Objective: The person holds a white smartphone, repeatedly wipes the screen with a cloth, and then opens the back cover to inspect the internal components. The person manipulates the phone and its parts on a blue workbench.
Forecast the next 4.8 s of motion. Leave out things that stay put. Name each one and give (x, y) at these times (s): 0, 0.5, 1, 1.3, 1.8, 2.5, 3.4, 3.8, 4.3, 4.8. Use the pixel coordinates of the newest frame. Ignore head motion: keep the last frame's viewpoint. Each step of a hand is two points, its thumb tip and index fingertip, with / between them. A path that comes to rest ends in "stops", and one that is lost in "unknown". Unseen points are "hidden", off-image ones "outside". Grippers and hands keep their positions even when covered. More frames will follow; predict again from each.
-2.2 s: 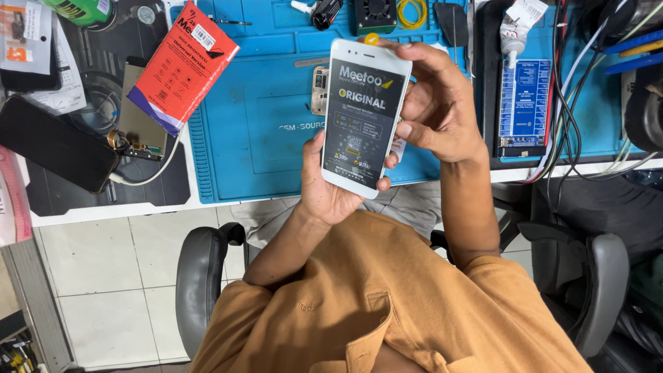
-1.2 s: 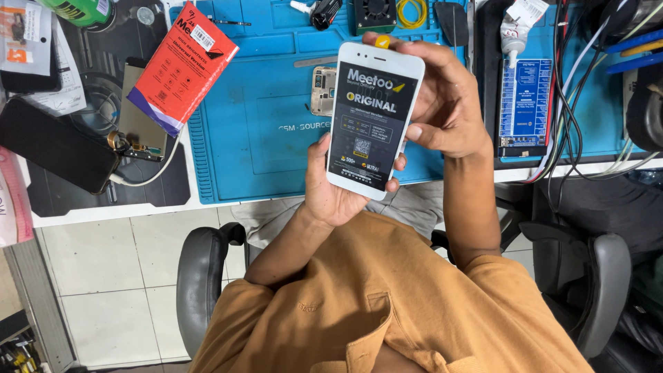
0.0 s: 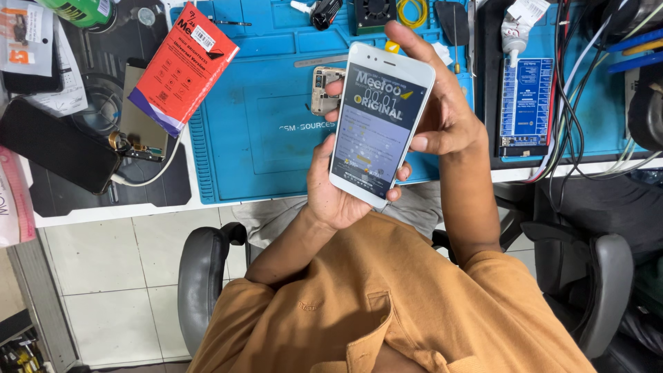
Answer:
white smartphone: (381, 124) (381, 124) (382, 127) (381, 126) (384, 128) (358, 104) (367, 99) (366, 102) (366, 104) (374, 108)
left hand: (328, 131)/(387, 128) (329, 131)/(387, 127) (329, 133)/(387, 128) (328, 133)/(387, 130) (329, 135)/(387, 131) (312, 131)/(373, 114) (320, 126)/(374, 111) (323, 128)/(374, 114) (322, 127)/(378, 100) (320, 145)/(389, 105)
right hand: (410, 144)/(390, 25) (412, 146)/(388, 31) (413, 147)/(376, 25) (414, 148)/(367, 43) (419, 151)/(369, 48) (364, 160)/(394, 56) (366, 144)/(421, 30) (361, 159)/(416, 38) (367, 149)/(421, 39) (392, 138)/(431, 41)

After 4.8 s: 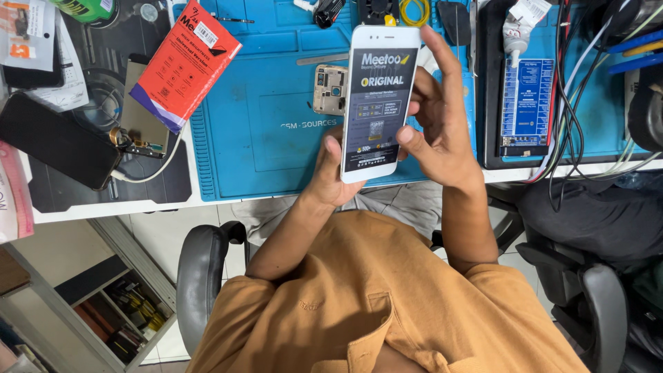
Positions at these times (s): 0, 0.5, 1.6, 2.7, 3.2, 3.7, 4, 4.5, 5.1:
white smartphone: (378, 104) (388, 96) (393, 77) (403, 81) (405, 81) (408, 80) (407, 81) (407, 83) (408, 87)
left hand: (323, 140)/(392, 103) (385, 152)/(373, 102) (372, 115)/(389, 84) (375, 113)/(402, 88) (378, 112)/(403, 88) (381, 112)/(405, 86) (381, 113)/(405, 87) (384, 113)/(407, 89) (383, 116)/(406, 95)
right hand: (396, 134)/(436, 38) (442, 119)/(463, 36) (400, 68)/(409, 70) (415, 75)/(425, 79) (409, 75)/(419, 73) (412, 75)/(421, 66) (412, 74)/(423, 68) (411, 74)/(422, 77) (412, 79)/(452, 64)

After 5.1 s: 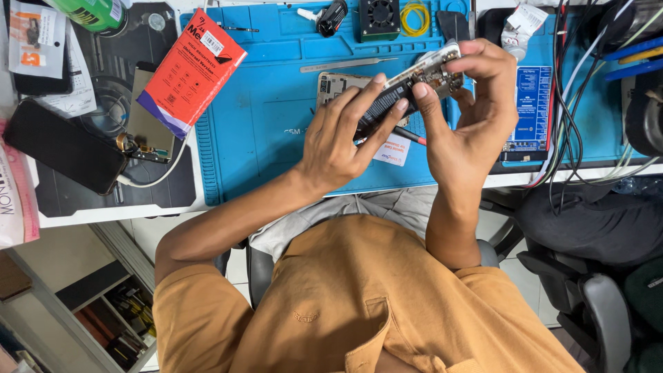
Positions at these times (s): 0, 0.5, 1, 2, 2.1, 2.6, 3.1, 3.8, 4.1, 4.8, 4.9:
white smartphone: (407, 92) (415, 115) (415, 121) (414, 120) (414, 121) (412, 120) (413, 124) (399, 173) (373, 147) (389, 143) (392, 138)
left hand: (383, 120)/(405, 100) (382, 131)/(410, 120) (388, 140)/(412, 127) (388, 141)/(411, 129) (388, 142)/(411, 128) (387, 144)/(410, 130) (389, 146)/(412, 131) (341, 210)/(382, 168) (314, 172)/(388, 136) (324, 154)/(400, 135) (328, 146)/(404, 132)
right hand: (412, 84)/(451, 70) (429, 110)/(457, 79) (429, 113)/(452, 96) (424, 107)/(445, 85) (424, 106)/(444, 86) (423, 109)/(434, 81) (425, 111)/(434, 97) (456, 136)/(424, 132) (427, 138)/(411, 126) (427, 142)/(411, 136) (431, 138)/(416, 133)

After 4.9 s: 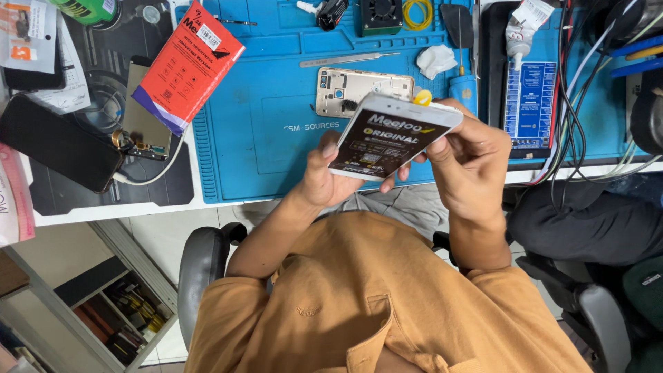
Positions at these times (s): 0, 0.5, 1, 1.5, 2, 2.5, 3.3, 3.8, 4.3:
white smartphone: (392, 137) (394, 173) (383, 170) (385, 171) stops
left hand: (326, 145)/(405, 131) (362, 215)/(389, 163) (364, 211)/(392, 167) (365, 213)/(393, 168) (361, 219)/(397, 171) stops
right hand: (431, 138)/(417, 132) (447, 160)/(417, 119) (415, 218)/(430, 147) (422, 205)/(420, 144) (423, 212)/(421, 144) (422, 210)/(425, 148) (427, 223)/(431, 151) (414, 206)/(420, 145) (421, 210)/(421, 146)

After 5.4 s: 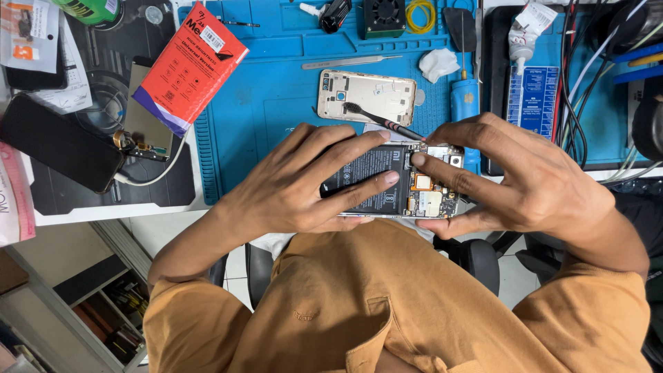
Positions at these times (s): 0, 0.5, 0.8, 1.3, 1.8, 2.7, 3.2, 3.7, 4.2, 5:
white smartphone: (388, 180) (390, 176) (390, 174) (390, 177) (391, 176) (393, 182) (397, 191) stops
left hand: (363, 224)/(397, 181) (366, 221)/(399, 176) (366, 220)/(397, 175) (367, 220)/(400, 176) (364, 220)/(398, 175) (369, 227)/(400, 184) (377, 221)/(403, 187) (379, 218)/(406, 190) (377, 216)/(403, 186) (381, 217)/(408, 189)
right hand: (423, 225)/(422, 153) (423, 214)/(426, 146) (421, 218)/(417, 163) (423, 222)/(422, 162) (421, 223)/(428, 153) (434, 228)/(428, 168) (430, 220)/(430, 178) (429, 222)/(426, 190) (431, 213)/(428, 184) (434, 216)/(432, 183)

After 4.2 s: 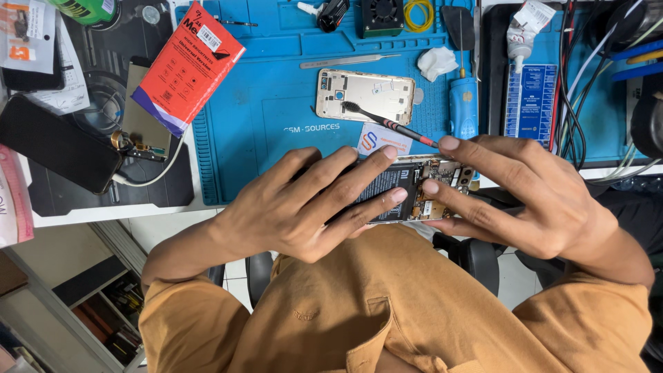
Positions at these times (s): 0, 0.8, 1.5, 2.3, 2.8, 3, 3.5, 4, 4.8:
left hand: (377, 216)/(402, 185) (380, 216)/(408, 188) (379, 218)/(409, 185) (380, 221)/(410, 189) (377, 215)/(409, 183) (377, 232)/(410, 188) (375, 234)/(410, 191) (371, 232)/(407, 189) (370, 231)/(405, 188)
right hand: (431, 213)/(427, 183) (434, 216)/(432, 183) (432, 211)/(430, 179) (432, 211)/(432, 185) (431, 199)/(429, 175) (432, 212)/(436, 177) (432, 225)/(442, 174) (428, 220)/(430, 171) (424, 221)/(426, 166)

